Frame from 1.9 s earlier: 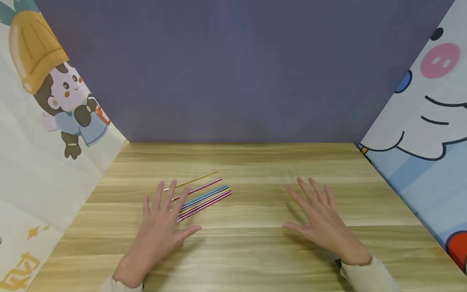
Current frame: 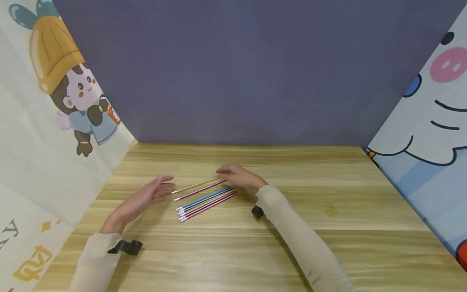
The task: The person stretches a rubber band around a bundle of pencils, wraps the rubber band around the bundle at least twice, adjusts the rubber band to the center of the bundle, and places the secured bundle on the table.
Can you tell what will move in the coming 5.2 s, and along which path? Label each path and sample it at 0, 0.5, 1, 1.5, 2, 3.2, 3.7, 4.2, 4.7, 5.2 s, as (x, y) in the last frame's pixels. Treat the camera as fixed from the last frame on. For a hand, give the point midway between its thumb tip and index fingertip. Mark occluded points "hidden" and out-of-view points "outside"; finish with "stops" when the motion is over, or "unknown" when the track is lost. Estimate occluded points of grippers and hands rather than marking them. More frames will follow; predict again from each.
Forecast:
bundle of colored pencils: (205, 199) (207, 201) (209, 208) (211, 211) (211, 212) (211, 216) (212, 217) (214, 217) stops
left hand: (167, 179) (172, 188) (176, 196) (179, 200) (173, 195) (177, 195) (179, 195) (177, 197) (180, 196) (182, 196)
right hand: (218, 174) (224, 181) (229, 186) (233, 190) (230, 182) (223, 197) (222, 215) (238, 184) (239, 184) (242, 184)

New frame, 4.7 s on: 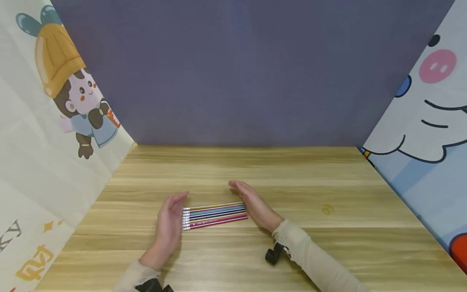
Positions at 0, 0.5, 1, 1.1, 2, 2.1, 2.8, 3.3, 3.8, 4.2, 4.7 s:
left hand: (179, 195) (181, 196) (194, 209) (197, 216) (203, 219) (203, 220) (203, 226) (204, 229) (207, 225) stops
right hand: (236, 183) (239, 183) (240, 209) (239, 212) (233, 213) (232, 213) (230, 219) (233, 223) (234, 221) (235, 221) (238, 220)

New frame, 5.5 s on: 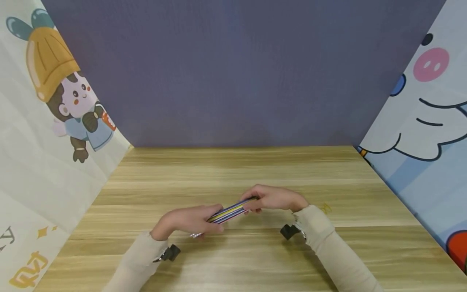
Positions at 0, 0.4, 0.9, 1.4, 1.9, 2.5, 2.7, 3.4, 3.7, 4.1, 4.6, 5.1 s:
bundle of colored pencils: (225, 216) (230, 220) (230, 217) (233, 217) (233, 217) (233, 219) (232, 220) (229, 211) (230, 212) (231, 218) (233, 219) (232, 224)
left hand: (225, 229) (243, 227) (246, 218) (245, 218) (245, 217) (245, 220) (246, 220) (241, 211) (242, 214) (243, 218) (250, 222) (250, 224)
right hand: (242, 211) (245, 210) (237, 181) (233, 188) (239, 173) (236, 174) (235, 176) (238, 181) (240, 176) (236, 175) (238, 171) (233, 181)

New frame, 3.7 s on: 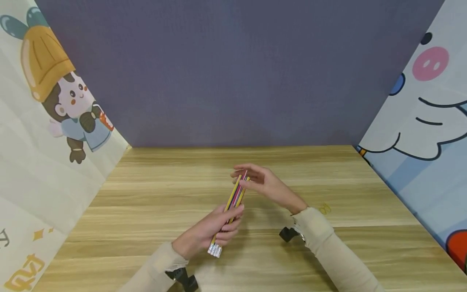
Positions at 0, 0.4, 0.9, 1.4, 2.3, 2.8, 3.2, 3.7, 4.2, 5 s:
bundle of colored pencils: (230, 213) (230, 219) (233, 220) (232, 225) (210, 227) (208, 226) (208, 228) (209, 231) stops
yellow rubber band: (325, 208) (325, 208) (325, 208) (325, 208) (325, 208) (325, 208) (325, 208) (324, 209) (320, 199) (310, 198)
left hand: (242, 215) (242, 219) (250, 223) (249, 225) (226, 225) (224, 224) (225, 225) (227, 228) stops
right hand: (239, 176) (235, 175) (238, 172) (233, 181) (260, 184) (310, 191) (328, 208) (327, 206) (323, 195) (319, 198)

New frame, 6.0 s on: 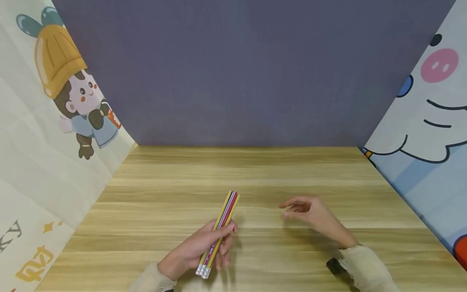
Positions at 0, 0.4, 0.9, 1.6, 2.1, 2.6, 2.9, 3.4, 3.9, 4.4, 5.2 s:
bundle of colored pencils: (219, 233) (220, 232) (222, 236) (223, 240) (220, 234) (215, 230) (214, 226) (209, 223) (211, 225) (220, 244) (220, 249)
yellow rubber band: (289, 210) (265, 200) (245, 199) (242, 213) (240, 206) (232, 199) (230, 196) (226, 192) (228, 196) (243, 216) (237, 212)
left hand: (236, 233) (236, 233) (239, 239) (241, 244) (237, 237) (234, 231) (231, 228) (227, 224) (230, 227) (240, 255) (241, 261)
right hand: (286, 211) (259, 204) (239, 204) (237, 219) (243, 212) (241, 201) (241, 202) (244, 204) (238, 202) (242, 226) (249, 224)

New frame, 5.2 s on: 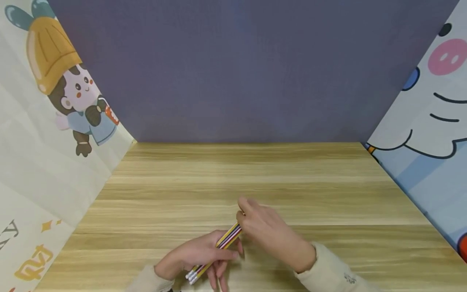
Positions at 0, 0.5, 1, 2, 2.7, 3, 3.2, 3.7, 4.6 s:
bundle of colored pencils: (220, 247) (214, 236) (213, 226) (212, 225) (218, 234) (222, 242) stops
yellow rubber band: (237, 211) (232, 209) (227, 198) (224, 194) (235, 205) (244, 215) (246, 219) (246, 223) hidden
left hand: (242, 260) (234, 242) (233, 231) (231, 227) (238, 241) (241, 254) (240, 258) (240, 259) (243, 246)
right hand: (249, 222) (235, 225) (240, 220) (237, 203) (238, 220) (246, 229) (248, 229) (249, 229) (242, 217)

